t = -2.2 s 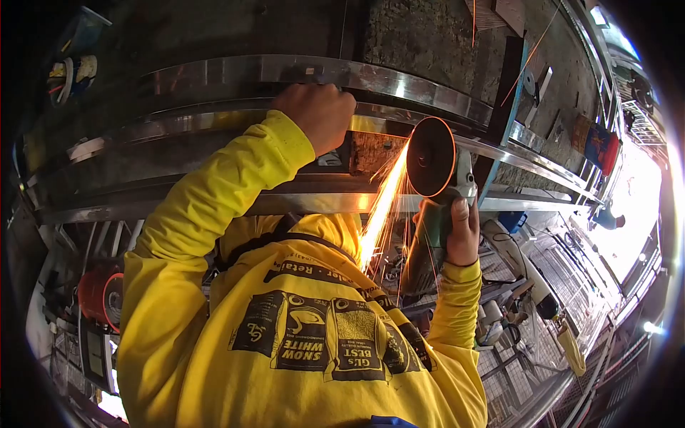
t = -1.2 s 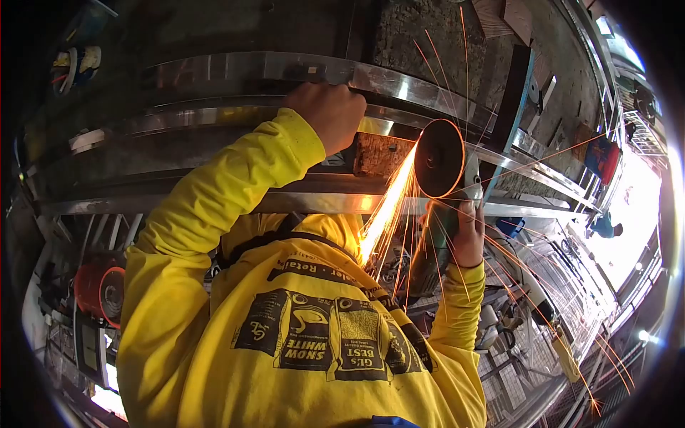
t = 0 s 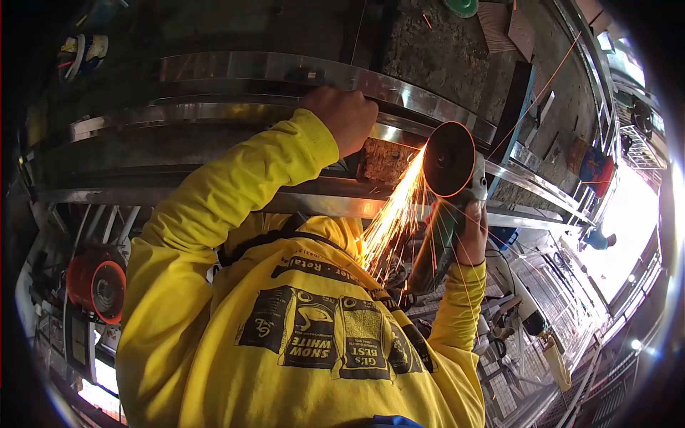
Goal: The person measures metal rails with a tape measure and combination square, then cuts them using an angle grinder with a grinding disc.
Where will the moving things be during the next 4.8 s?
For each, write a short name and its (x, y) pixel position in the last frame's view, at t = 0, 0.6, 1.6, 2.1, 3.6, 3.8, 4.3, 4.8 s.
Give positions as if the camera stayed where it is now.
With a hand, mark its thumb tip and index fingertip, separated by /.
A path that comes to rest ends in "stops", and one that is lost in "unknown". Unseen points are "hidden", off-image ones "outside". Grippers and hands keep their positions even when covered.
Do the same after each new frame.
green angle grinder: (455, 200) (450, 206) (459, 207) (441, 221) (437, 219) (440, 217) (444, 213) (445, 212)
stainless steel square tube: (255, 111) (256, 111) (261, 110) (267, 121) (261, 123) stops
left hand: (358, 123)/(353, 120) (353, 125)/(351, 121) (356, 139)/(357, 121) (354, 137)/(358, 123) (359, 133)/(357, 127) stops
right hand: (473, 201)/(458, 183) (464, 208)/(454, 187) (489, 211)/(464, 191) (460, 231)/(454, 205) (455, 226)/(453, 199) (454, 224)/(452, 199) (454, 221)/(461, 196) (460, 218)/(462, 193)

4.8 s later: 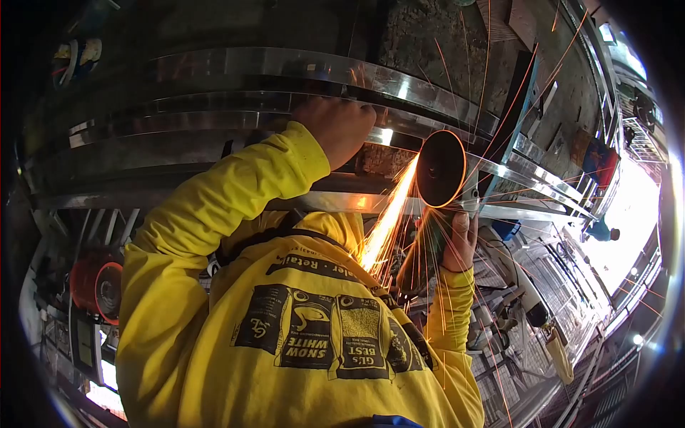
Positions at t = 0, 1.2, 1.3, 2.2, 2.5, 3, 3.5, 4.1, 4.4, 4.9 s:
green angle grinder: (446, 208) (446, 208) (446, 208) (446, 207) (446, 207) (445, 206) (445, 206) (452, 204) (459, 218) (438, 217)
right hand: (462, 214)/(464, 187) (460, 213)/(457, 187) (461, 213)/(458, 187) (462, 211)/(458, 188) (461, 210)/(457, 188) (459, 212)/(458, 186) (460, 210)/(451, 188) (480, 210)/(462, 188) (482, 233)/(471, 201) (457, 230)/(456, 195)

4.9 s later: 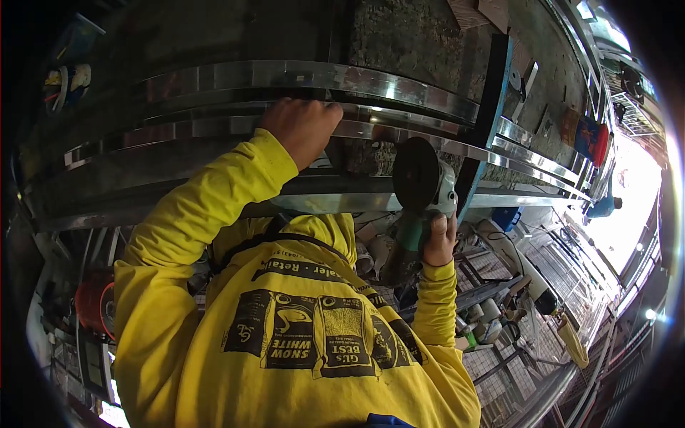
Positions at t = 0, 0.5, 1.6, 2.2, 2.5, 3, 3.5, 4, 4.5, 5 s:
right hand: (441, 218)/(440, 184) (437, 216)/(440, 181) (437, 208)/(440, 180) (439, 204)/(445, 178) (440, 200)/(447, 173) (439, 203)/(441, 176) (441, 202)/(444, 175) (441, 199)/(448, 175) (438, 199)/(443, 174) (432, 205)/(441, 180)

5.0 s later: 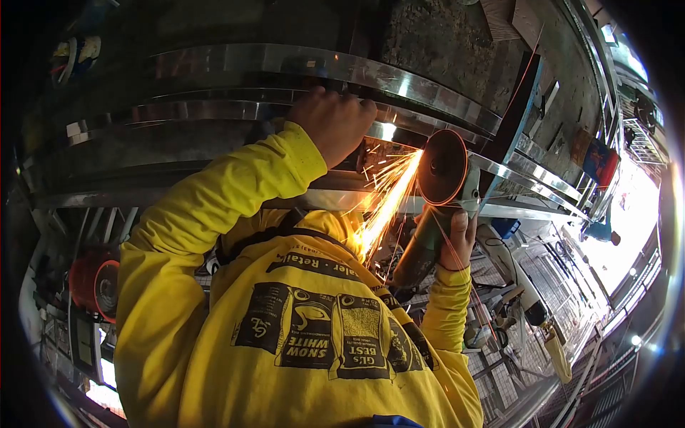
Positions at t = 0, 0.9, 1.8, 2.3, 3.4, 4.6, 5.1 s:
right hand: (449, 215)/(459, 190) (459, 211)/(458, 186) (481, 202)/(462, 182) (470, 225)/(467, 195) (454, 224)/(455, 189) (456, 218)/(458, 189) (458, 217)/(454, 186)

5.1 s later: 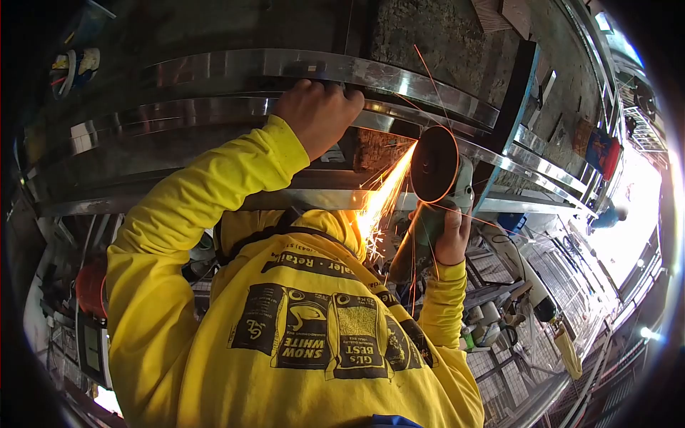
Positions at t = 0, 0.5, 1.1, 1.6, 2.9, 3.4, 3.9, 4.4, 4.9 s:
green angle grinder: (439, 201) (442, 199) (440, 200) (440, 198) (443, 194) stops
right hand: (454, 210)/(451, 180) (455, 205)/(453, 181) (454, 207)/(456, 179) (454, 206)/(455, 180) (458, 200)/(459, 175) stops

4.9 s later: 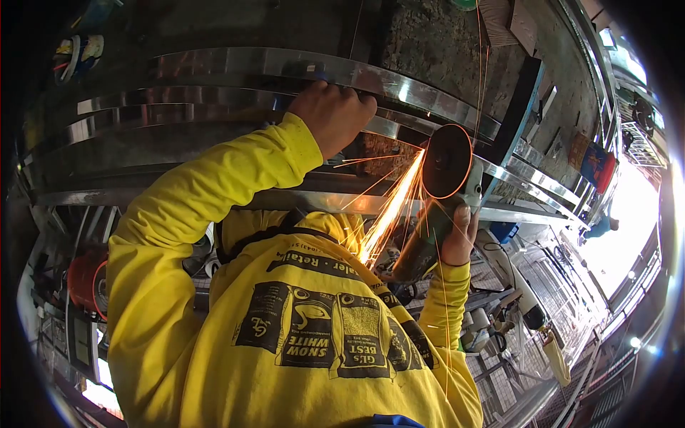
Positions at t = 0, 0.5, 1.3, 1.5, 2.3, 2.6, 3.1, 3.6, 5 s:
green angle grinder: (448, 199) (450, 197) (441, 201) (446, 209) (372, 287) (330, 284) (339, 273) stops
stainless steel square tube: (255, 97) (256, 97) (249, 97) (249, 100) (290, 159) (296, 163) (298, 165) (298, 166) (316, 173)
left hand: (349, 117)/(357, 102) (348, 119)/(357, 101) (342, 107)/(349, 95) (333, 110)/(343, 96) (358, 222)/(350, 187) (345, 223)/(346, 193) (343, 220)/(343, 192) (343, 220)/(343, 193) (353, 225)/(342, 189)
right hand: (462, 206)/(460, 182) (469, 202)/(456, 184) (458, 210)/(453, 188) (465, 222)/(458, 194) (374, 307)/(388, 270) (343, 298)/(348, 272) (351, 282)/(356, 257) (356, 280)/(362, 256) (348, 276)/(359, 257)

